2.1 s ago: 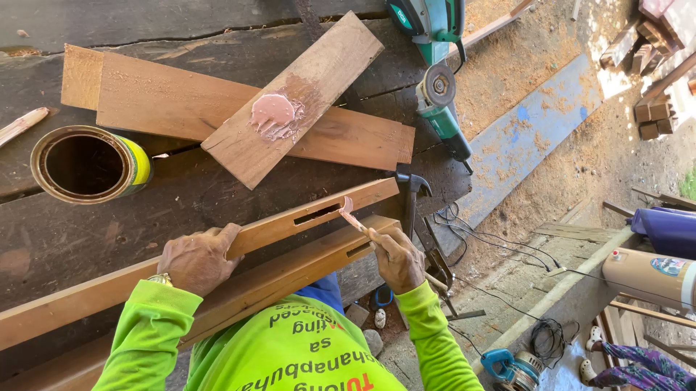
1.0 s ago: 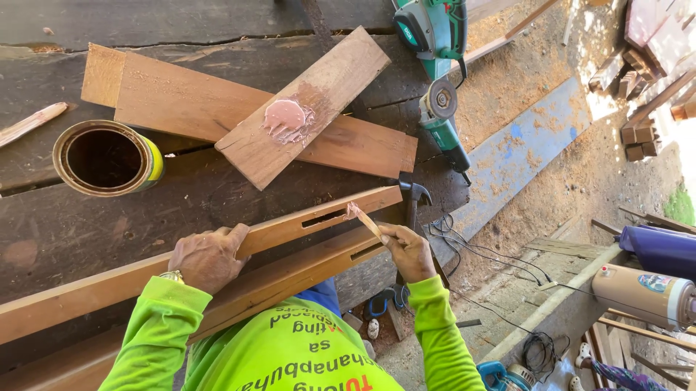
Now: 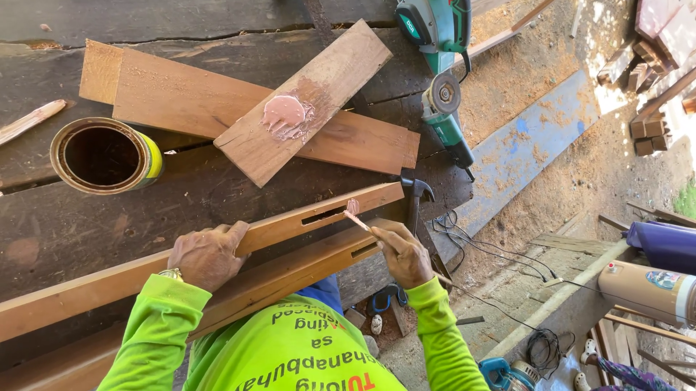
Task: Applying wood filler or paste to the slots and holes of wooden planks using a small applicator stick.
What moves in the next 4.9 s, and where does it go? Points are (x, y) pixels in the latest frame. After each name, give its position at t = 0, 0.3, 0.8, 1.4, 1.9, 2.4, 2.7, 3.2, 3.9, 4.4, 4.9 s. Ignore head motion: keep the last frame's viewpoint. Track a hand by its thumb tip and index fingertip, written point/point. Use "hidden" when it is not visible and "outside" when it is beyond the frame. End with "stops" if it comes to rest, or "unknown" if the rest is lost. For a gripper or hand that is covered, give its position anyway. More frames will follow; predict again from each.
thin wooden applicator stick: (389, 242) (362, 251) (346, 261) (349, 262) (353, 260) (359, 201) (354, 151) (344, 155) (365, 256) (344, 257) (325, 265)
right hand: (380, 242)/(373, 228) (360, 256)/(361, 236) (344, 266)/(343, 248) (343, 265)/(340, 245) (353, 260)/(351, 245) (361, 200)/(352, 188) (342, 149)/(334, 139) (327, 151)/(322, 145) (364, 257)/(357, 244) (344, 263)/(344, 248) (321, 274)/(324, 255)

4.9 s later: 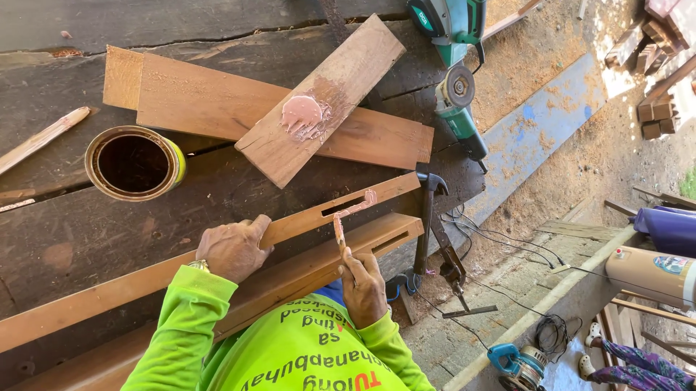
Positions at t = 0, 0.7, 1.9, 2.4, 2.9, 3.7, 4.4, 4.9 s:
thin wooden applicator stick: (347, 257) (363, 257) (354, 261) (361, 259) (380, 255) (371, 257) (393, 210) (385, 135)
right hand: (343, 267)/(346, 247) (361, 264)/(364, 246) (350, 266)/(350, 249) (359, 260)/(358, 248) (375, 253)/(376, 243) (368, 254)/(360, 243) (395, 208)/(391, 194) (373, 133)/(369, 127)

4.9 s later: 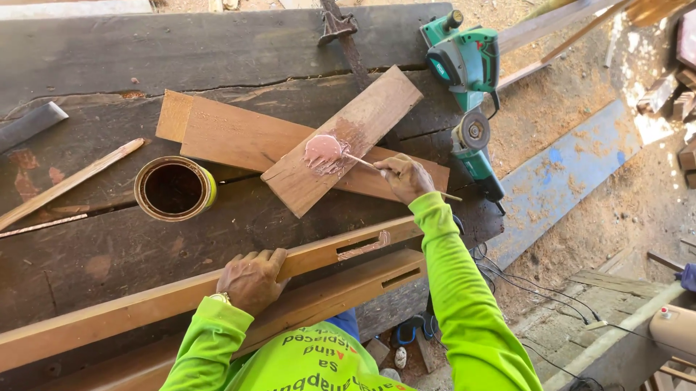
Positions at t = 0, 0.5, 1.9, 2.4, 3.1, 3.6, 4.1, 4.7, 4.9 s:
thin wooden applicator stick: (394, 173) (387, 183) (401, 124) (399, 128) (389, 170) (373, 177) (353, 158) (363, 172) (368, 178)
long slotted wooden plank with pink filler: (239, 276) (247, 279) (247, 250) (252, 250) (227, 242) (221, 236) (217, 232) (214, 228) (213, 224)
left hand: (287, 280)/(280, 257) (298, 278)/(291, 257) (294, 260)/(285, 229) (297, 256)/(289, 228) (271, 231)/(267, 211) (265, 227)/(265, 203) (267, 219)/(266, 202) (267, 216)/(266, 195) (268, 209)/(265, 191)
right hand: (383, 171)/(378, 165) (380, 179)/(373, 175) (394, 127)/(385, 123) (388, 135)/(380, 132) (386, 174)/(377, 177) (375, 183)/(365, 186) (357, 194)/(350, 194) (361, 210)/(363, 204) (363, 214)/(366, 208)

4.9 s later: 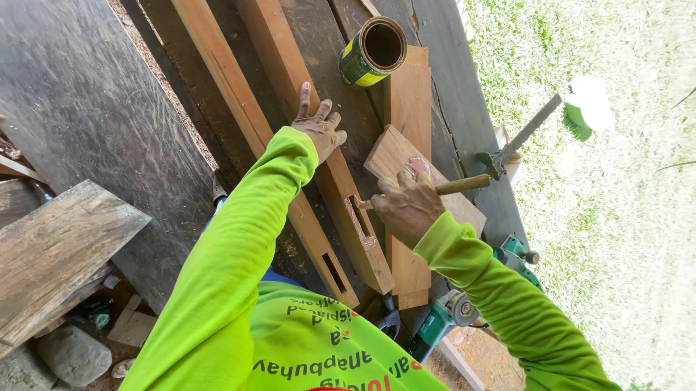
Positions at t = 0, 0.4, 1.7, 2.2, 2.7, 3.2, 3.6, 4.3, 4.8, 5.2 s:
thin wooden applicator stick: (415, 194) (416, 215) (424, 262) (432, 257) (425, 258) (435, 258) (434, 262) (411, 267) (402, 257) (401, 263)
left hand: (331, 142)/(339, 138) (331, 140)/(338, 139) (330, 140)/(340, 141) (330, 139)/(339, 140) (326, 141)/(338, 140) (326, 139)/(339, 139) (329, 138)/(338, 140) (325, 132)/(327, 129) (316, 138)/(321, 133) (312, 138)/(319, 132)
right hand: (381, 208)/(384, 209) (384, 216)/(385, 216) (398, 250)/(397, 244) (408, 247)/(409, 245) (407, 244)/(406, 246) (411, 247)/(414, 246) (408, 248)/(402, 242) (388, 241)/(388, 240) (382, 221)/(381, 224) (390, 235)/(386, 236)

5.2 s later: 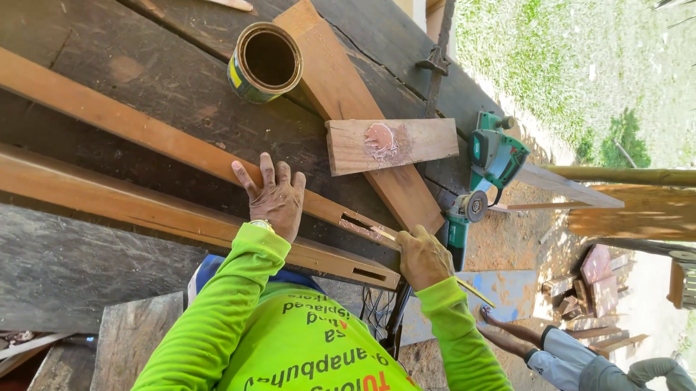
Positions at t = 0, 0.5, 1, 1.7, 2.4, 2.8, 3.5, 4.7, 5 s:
thin wooden applicator stick: (426, 262) (409, 260) (397, 256) (402, 241) (392, 219) (406, 213) (425, 221) (375, 197) (377, 198)
long slotted wooden plank with pink filler: (248, 172) (245, 172) (244, 171) (240, 171) (235, 163) (239, 158) (240, 155) (235, 153) (233, 155)
left hand: (290, 192)/(291, 181) (286, 195)/(289, 180) (285, 195)/(289, 179) (282, 194)/(288, 175) (277, 185)/(288, 166) (278, 186)/(291, 165) (275, 185)/(289, 165) stops
right hand: (406, 243)/(402, 242) (389, 241)/(388, 240) (376, 237)/(375, 236) (393, 242)/(386, 233) (378, 220)/(371, 212) (391, 217)/(390, 210) (395, 220)/(396, 215) (363, 203)/(356, 197) (365, 205)/(359, 198)

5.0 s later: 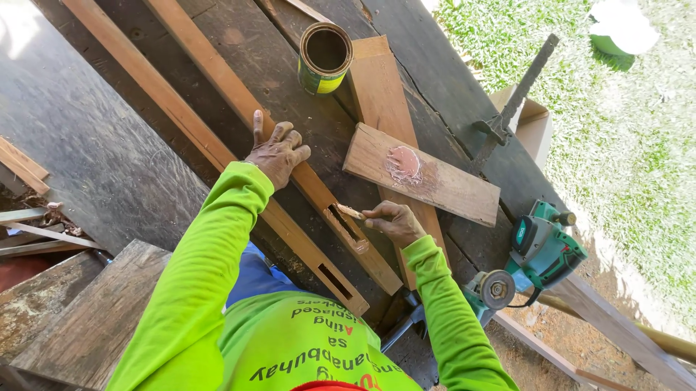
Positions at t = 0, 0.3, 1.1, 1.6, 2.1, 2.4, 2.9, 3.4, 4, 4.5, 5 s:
thin wooden applicator stick: (383, 223) (387, 226) (396, 216) (398, 211) (400, 198) (395, 194) (402, 205) (415, 219) (437, 204) (419, 210) (402, 227)
right hand: (367, 224)/(364, 217) (370, 228)/(368, 222) (373, 219)/(371, 213) (375, 216)/(374, 210) (373, 207)/(376, 203) (367, 201)/(370, 198) (380, 209)/(378, 206) (398, 218)/(392, 211) (431, 201)/(431, 195) (413, 202)/(410, 195) (387, 225)/(379, 220)

